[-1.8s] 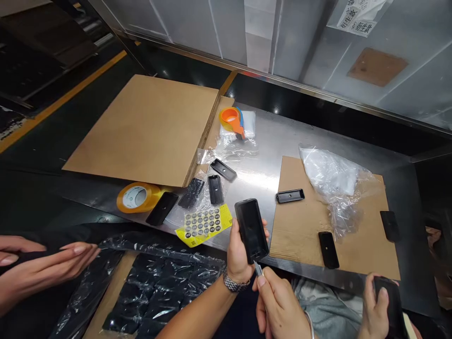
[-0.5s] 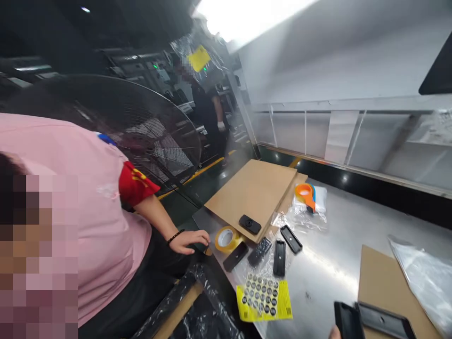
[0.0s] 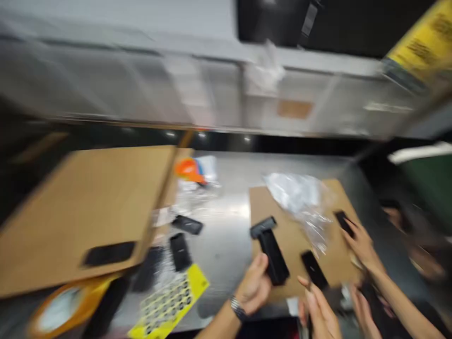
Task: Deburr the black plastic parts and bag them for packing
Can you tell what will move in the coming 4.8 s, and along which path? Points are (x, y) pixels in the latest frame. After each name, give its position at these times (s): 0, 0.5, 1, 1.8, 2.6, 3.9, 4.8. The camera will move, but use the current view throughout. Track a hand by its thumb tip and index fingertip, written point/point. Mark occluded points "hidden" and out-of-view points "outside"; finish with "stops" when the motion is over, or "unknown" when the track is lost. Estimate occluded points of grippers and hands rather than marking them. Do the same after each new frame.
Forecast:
black plastic shell: (273, 257) (329, 269) (327, 274) (317, 274) (305, 271) (304, 273) (305, 275)
small deburring knife: (309, 299) (329, 335) outside (318, 334) (318, 328) (332, 321) (330, 325)
left hand: (269, 258)/(277, 251) (329, 280)/(334, 265) (329, 290)/(333, 270) (321, 292)/(325, 272) (310, 288)/(306, 257) (310, 292)/(301, 253) (311, 296)/(304, 256)
right hand: (300, 288)/(291, 279) outside outside (441, 251)/(440, 235) (376, 273)/(375, 261) outside/(336, 315) outside/(329, 312)

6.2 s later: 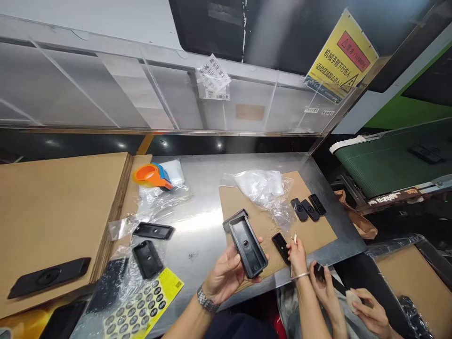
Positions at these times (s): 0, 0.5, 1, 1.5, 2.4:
black plastic shell: (248, 245) (225, 252) (219, 279) (231, 297) (223, 268)
small deburring knife: (294, 250) (291, 259) (284, 276) (284, 276) hidden
left hand: (244, 257)/(252, 239) (215, 259)/(229, 240) (204, 281)/(226, 267) (211, 304)/(235, 292) (219, 274)/(223, 263)

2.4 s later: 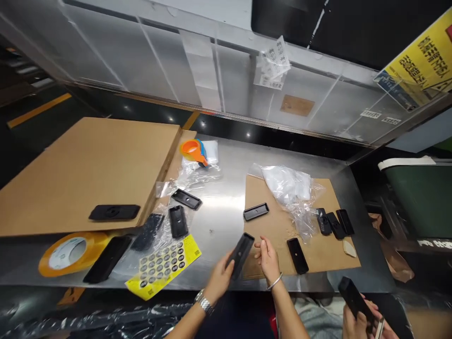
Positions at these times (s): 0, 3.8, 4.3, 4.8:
black plastic shell: (239, 255) hidden hidden (234, 246)

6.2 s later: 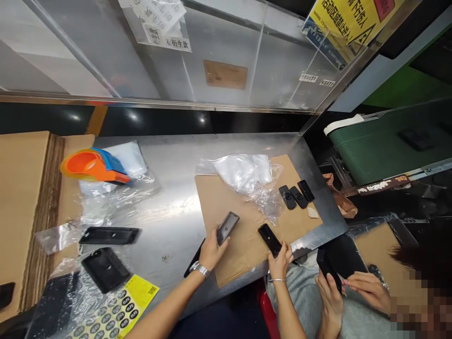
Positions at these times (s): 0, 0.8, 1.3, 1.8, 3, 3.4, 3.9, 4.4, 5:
black plastic shell: (227, 227) (222, 205) (220, 207) stops
black plastic shell: (270, 239) (262, 233) (243, 242) (238, 246) (286, 249) (281, 248) (265, 249) (250, 249) (241, 267)
left hand: (226, 237)/(221, 226) (229, 214)/(222, 204) (230, 230)/(250, 229) (224, 234)/(245, 232) (281, 237)/(291, 242) (276, 238)/(285, 242) (248, 240)/(246, 230) (218, 217)/(215, 207) (233, 261)/(244, 237)
right hand: (273, 251)/(280, 241) (262, 250)/(275, 239) (237, 267)/(258, 246) (230, 281)/(253, 251) (297, 273)/(291, 268) (289, 268)/(286, 266) unknown

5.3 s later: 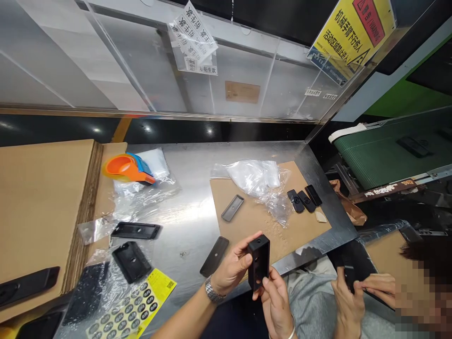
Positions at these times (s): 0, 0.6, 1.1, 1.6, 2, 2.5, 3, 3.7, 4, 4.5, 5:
black plastic shell: (258, 262) (255, 266) (257, 273) (282, 261) (282, 258) (279, 254) (279, 249) (281, 245) (279, 250) stops
left hand: (252, 255)/(261, 235) (260, 245)/(260, 238) (262, 248)/(262, 236) (272, 279)/(277, 257) (273, 274)/(277, 256) (271, 258)/(276, 257) (271, 259)/(276, 256) (273, 268)/(276, 248) (268, 276)/(273, 251) (268, 271)/(270, 254) (267, 270)/(271, 257)
right hand: (263, 277)/(259, 271) (252, 293)/(262, 260) (262, 287)/(263, 260) (276, 276)/(282, 252) (274, 275)/(283, 251) (269, 269)/(286, 250) (268, 267)/(291, 247) (280, 265)/(279, 248) (276, 268)/(277, 250) (272, 274)/(275, 255) (279, 267)/(273, 256)

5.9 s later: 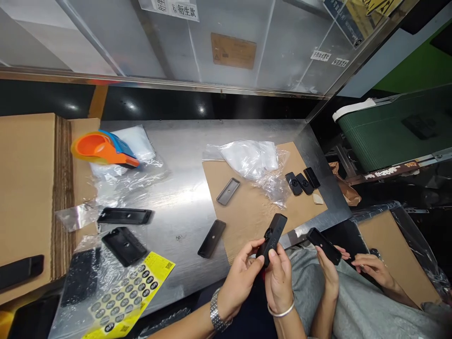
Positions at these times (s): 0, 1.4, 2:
black plastic shell: (228, 191) (265, 227) (272, 238)
black plastic shell: (271, 239) (256, 221) (256, 221)
left hand: (266, 256)/(267, 241) (258, 252)/(255, 221) (245, 252)/(250, 232)
right hand: (271, 250)/(269, 239) (276, 220)/(273, 213) (285, 228)/(280, 222)

